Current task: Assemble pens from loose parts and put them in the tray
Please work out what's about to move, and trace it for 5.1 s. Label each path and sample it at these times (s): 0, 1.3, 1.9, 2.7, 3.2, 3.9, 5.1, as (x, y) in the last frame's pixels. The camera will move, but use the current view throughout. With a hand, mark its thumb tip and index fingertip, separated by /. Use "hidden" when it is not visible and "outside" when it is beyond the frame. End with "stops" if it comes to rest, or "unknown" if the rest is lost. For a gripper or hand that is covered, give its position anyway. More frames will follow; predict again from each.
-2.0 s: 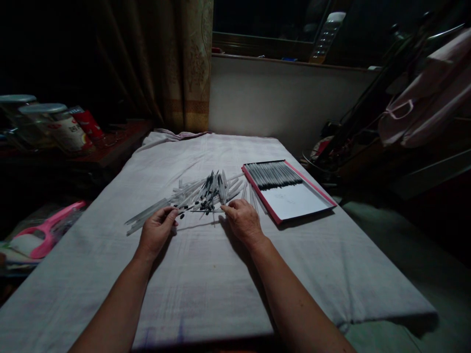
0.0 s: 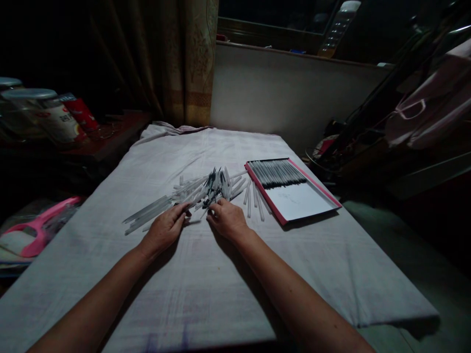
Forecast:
translucent pen barrel: (187, 205) (201, 215) (201, 218) stops
small black pen end plug: (210, 211) (218, 210) (216, 214) (218, 215) (216, 217) (217, 218) hidden
left hand: (186, 214)/(191, 206) (196, 225)/(201, 219) stops
right hand: (208, 215)/(209, 211) (217, 209)/(213, 211) (219, 213)/(214, 216) (218, 218)/(214, 214) (218, 219)/(214, 218) (218, 219)/(214, 218) (218, 218)/(217, 222)

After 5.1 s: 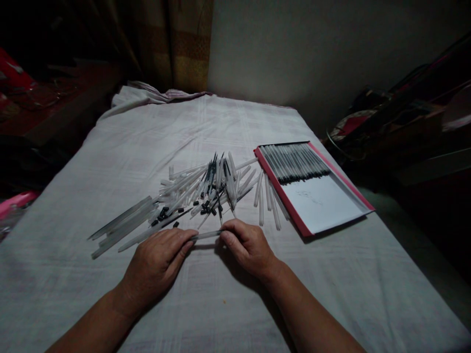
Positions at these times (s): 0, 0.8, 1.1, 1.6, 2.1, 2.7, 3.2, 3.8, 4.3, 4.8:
translucent pen barrel: (200, 235) (207, 238) (208, 226) (208, 227) (210, 225) (219, 218) (215, 222) (209, 231) (206, 233) (222, 217)
clear pen cap: hidden hidden hidden hidden (152, 219) (172, 224) (178, 224) (187, 232) (184, 234) (198, 213)
left hand: (192, 245)/(196, 236) (193, 248)/(200, 238) (153, 215)/(156, 208) (156, 220)/(157, 215) (156, 221)/(157, 219) (173, 225)/(175, 218) (178, 226)/(174, 223) (189, 235)/(189, 231) (185, 235)/(186, 231) (181, 225)/(178, 209)
right hand: (223, 234)/(220, 237) (214, 243)/(211, 231) (226, 229)/(222, 231) (226, 229)/(222, 230) (226, 228)/(222, 226) (235, 222)/(237, 216) (237, 225)/(233, 220) (226, 235)/(219, 236) (223, 238)/(215, 241) (242, 220)/(236, 224)

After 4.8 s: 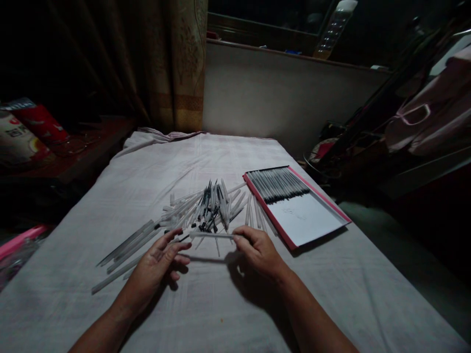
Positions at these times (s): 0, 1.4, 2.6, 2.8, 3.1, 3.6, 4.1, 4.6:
translucent pen barrel: (217, 235) (278, 184) hidden hidden hidden hidden hidden hidden
translucent pen barrel: hidden hidden hidden (227, 192) (230, 204) (196, 250) (186, 250) (183, 249)
left hand: (182, 243)/(179, 232) (185, 247)/(185, 242) (185, 250)/(187, 243) (185, 250)/(187, 243) (183, 251)/(183, 240) (190, 258)/(195, 248) (188, 258)/(191, 242) (187, 256)/(189, 241)
right hand: (234, 236)/(229, 242) (275, 187)/(273, 189) (227, 199)/(231, 198) (230, 196)/(235, 197) (233, 206)/(231, 208) (210, 250)/(207, 251) (224, 246)/(217, 233) (245, 225)/(235, 229)

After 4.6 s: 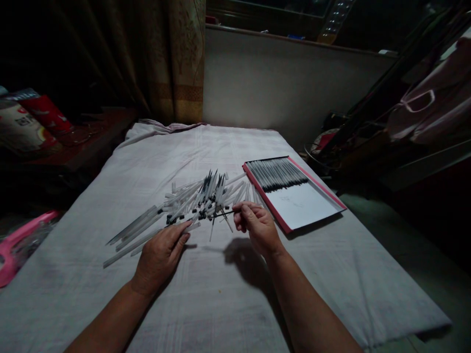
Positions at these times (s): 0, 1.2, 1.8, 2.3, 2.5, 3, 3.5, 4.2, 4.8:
translucent pen barrel: (184, 230) (179, 228) (179, 231) (184, 238) (185, 239) (190, 239) stops
small black pen end plug: hidden hidden (222, 211) (216, 237) (215, 229) (208, 235) stops
left hand: (188, 237)/(190, 224) (183, 235)/(186, 223) (186, 239)/(192, 226) (192, 244)/(198, 231) (193, 244)/(199, 231) (197, 246)/(202, 234) stops
right hand: (241, 205)/(232, 211) (221, 220)/(214, 215) (225, 212)/(223, 211) (215, 239)/(217, 232) (216, 231)/(212, 225) (208, 238)/(207, 236) (208, 239)/(206, 242) (209, 243)/(206, 239) (210, 243)/(207, 239)

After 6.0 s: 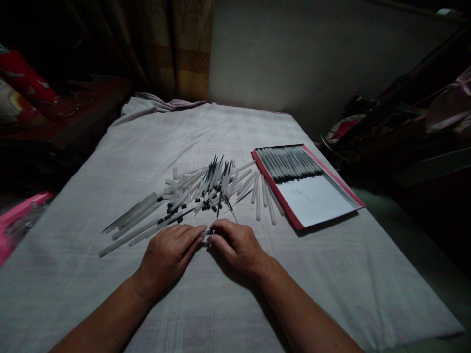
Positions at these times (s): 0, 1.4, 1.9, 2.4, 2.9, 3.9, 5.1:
translucent pen barrel: (192, 234) (235, 206) (228, 211) (222, 215) (220, 220) (304, 162) hidden
clear pen cap: hidden (194, 202) (190, 210) (197, 214) (202, 220) hidden hidden
left hand: (201, 241)/(207, 230) (197, 204)/(196, 199) (189, 206)/(186, 208) (197, 209)/(196, 209) (210, 220)/(207, 220) (202, 212)/(200, 208) (203, 216)/(202, 211)
right hand: (213, 237)/(210, 232) (252, 211)/(246, 209) (247, 215)/(243, 214) (239, 216)/(237, 216) (236, 222)/(231, 222) (303, 163)/(297, 166) (244, 190)/(234, 183)

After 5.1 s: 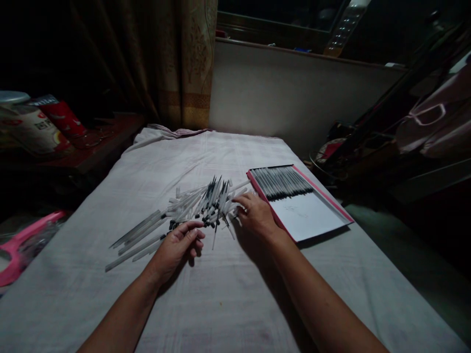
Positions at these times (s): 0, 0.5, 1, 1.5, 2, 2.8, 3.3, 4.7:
translucent pen barrel: (237, 204) (236, 207) (215, 226) (200, 226) (204, 233) (196, 227) (200, 229) (211, 236)
thin black ink refill: hidden hidden (226, 227) (223, 223) (239, 216) hidden hidden hidden
left hand: (202, 230)/(202, 226) (201, 230)/(203, 226) (206, 241)/(209, 231) (201, 234)/(203, 224) (205, 239)/(208, 227) (198, 234)/(201, 225) (199, 236)/(205, 225) (209, 244)/(212, 235)
right hand: (240, 207)/(231, 201) (238, 211)/(234, 206) (232, 225)/(225, 224) (224, 231)/(223, 233) (261, 208)/(262, 209) (225, 224)/(220, 223) (221, 223)/(220, 220) (227, 233)/(226, 238)

